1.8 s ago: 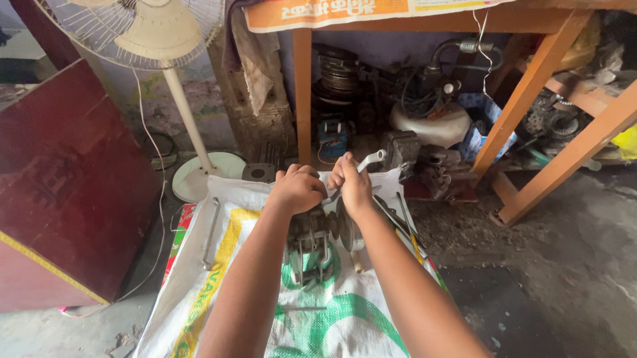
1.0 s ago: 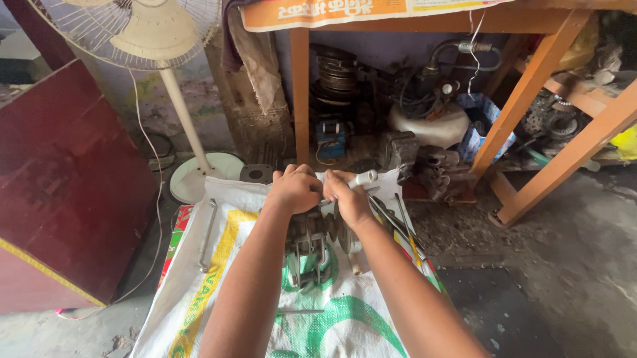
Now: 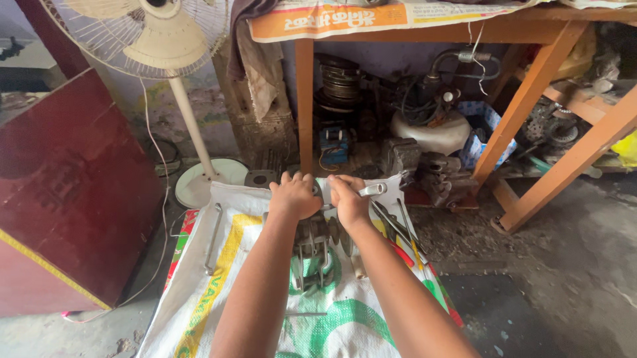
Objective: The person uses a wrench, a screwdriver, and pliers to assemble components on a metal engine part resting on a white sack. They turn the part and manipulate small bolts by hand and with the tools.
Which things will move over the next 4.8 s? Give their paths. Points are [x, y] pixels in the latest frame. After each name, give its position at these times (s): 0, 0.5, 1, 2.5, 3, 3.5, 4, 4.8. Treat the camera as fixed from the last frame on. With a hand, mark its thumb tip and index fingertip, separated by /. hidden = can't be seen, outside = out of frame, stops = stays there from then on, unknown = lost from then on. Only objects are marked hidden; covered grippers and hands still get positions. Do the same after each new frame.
silver ring wrench: [354, 196] [351, 192] [348, 187] [345, 170] [356, 174] [355, 180] [357, 209] [354, 209]
left hand: [315, 202]/[308, 183] [315, 197]/[308, 182] [311, 200]/[318, 188] [315, 202]/[317, 192] [309, 185]/[311, 180] stops
right hand: [333, 178]/[332, 190] [329, 176]/[326, 185] [325, 171]/[326, 186] [318, 164]/[331, 179] [339, 161]/[349, 182] [337, 166]/[344, 190] [339, 192]/[341, 213] [336, 192]/[338, 214]

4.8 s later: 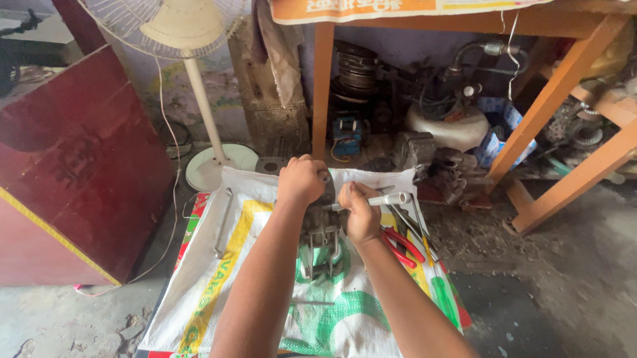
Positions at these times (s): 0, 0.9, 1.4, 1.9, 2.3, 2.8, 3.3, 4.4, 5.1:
silver ring wrench: [370, 202] [369, 189] [368, 187] [368, 178] [376, 182] [372, 187] [369, 191] [370, 187] [369, 185]
left hand: [323, 175]/[325, 172] [338, 188]/[328, 170] [330, 190]/[328, 170] [329, 188]/[326, 168] [336, 190]/[333, 175] [336, 192]/[329, 165] [350, 231]/[336, 190] [353, 227]/[327, 204] [336, 233]/[328, 205]
right hand: [353, 183]/[354, 205] [368, 154]/[369, 183] [361, 150]/[365, 179] [361, 140]/[366, 168] [375, 140]/[377, 170] [370, 150]/[368, 178] [364, 153]/[367, 182] [363, 151]/[367, 180] [364, 147]/[365, 174]

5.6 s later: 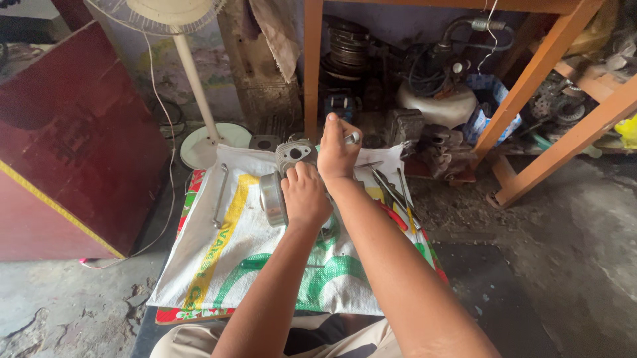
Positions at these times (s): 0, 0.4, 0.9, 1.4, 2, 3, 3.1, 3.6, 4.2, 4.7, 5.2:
silver ring wrench: [340, 151] [350, 154] [373, 167] [364, 167] [369, 169] stops
metal engine part with flywheel: [303, 193] [305, 193] [315, 194] stops
right hand: [333, 114]/[333, 143] [345, 119]/[348, 145] [354, 143]/[358, 166] [348, 148]/[346, 158] [343, 168]/[341, 168] stops

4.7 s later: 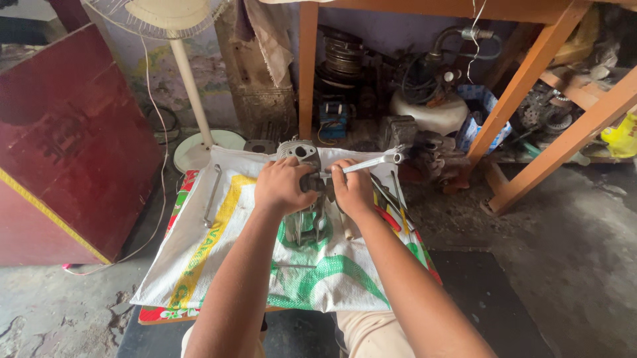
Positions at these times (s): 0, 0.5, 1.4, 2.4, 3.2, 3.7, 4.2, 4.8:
silver ring wrench: [362, 165] [362, 163] [368, 171] [352, 220] [357, 219] [352, 224] stops
right hand: [335, 169]/[331, 170] [334, 169]/[331, 169] [374, 155]/[366, 161] [351, 233]/[348, 234] [357, 233]/[356, 232] [349, 241]/[352, 241] [343, 253]/[346, 251] [346, 247]/[349, 246]

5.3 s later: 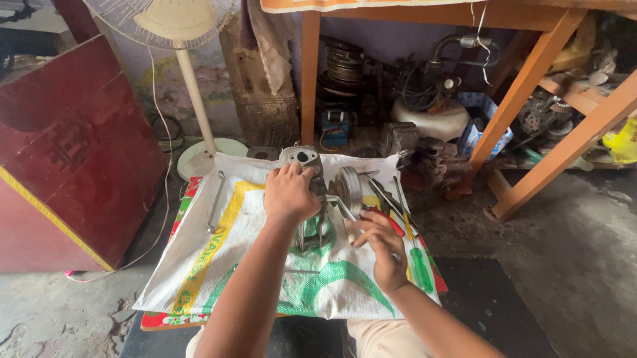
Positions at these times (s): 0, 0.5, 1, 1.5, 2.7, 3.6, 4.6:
silver ring wrench: [362, 229] [356, 238] [359, 238] [361, 236] [363, 223] [335, 189] [348, 187]
left hand: [310, 191]/[312, 174] [337, 220]/[309, 176] [327, 205]/[311, 177] [327, 203]/[311, 177] [319, 200]/[311, 176] [312, 206]/[313, 179] [325, 207]/[321, 182]
right hand: [373, 238]/[359, 246] [336, 244]/[353, 245] [343, 236]/[356, 243] [346, 230]/[349, 233] [358, 231]/[355, 230] [333, 189]/[328, 175] [342, 180]/[343, 177]

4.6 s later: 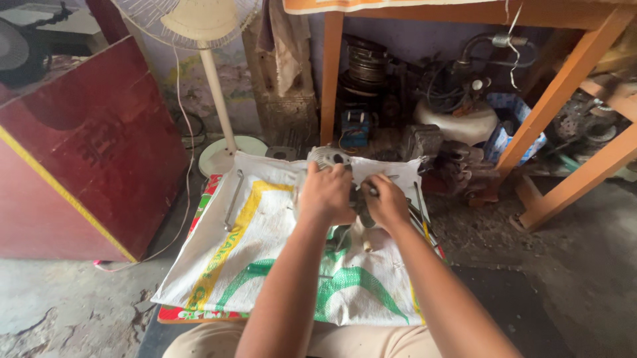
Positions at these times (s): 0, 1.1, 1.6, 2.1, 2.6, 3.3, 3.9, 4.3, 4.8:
silver ring wrench: [371, 193] [356, 189] [359, 189] [371, 193] [413, 167] [384, 171] [359, 173] [352, 172] [356, 169]
metal engine part with flywheel: [334, 201] [324, 193] [329, 190] [326, 186] [327, 194] stops
left hand: [348, 213]/[344, 187] [335, 205]/[330, 179] [338, 206]/[332, 179] [347, 191]/[329, 177] [346, 194]/[328, 183] [336, 186]/[326, 180] stops
right hand: [365, 185]/[366, 182] [356, 187]/[356, 179] [362, 192]/[360, 180] [373, 194]/[370, 186] [436, 175]/[439, 172] [371, 228]/[373, 213] [356, 177]/[351, 173] [358, 178]/[349, 174] [356, 177]/[352, 169]

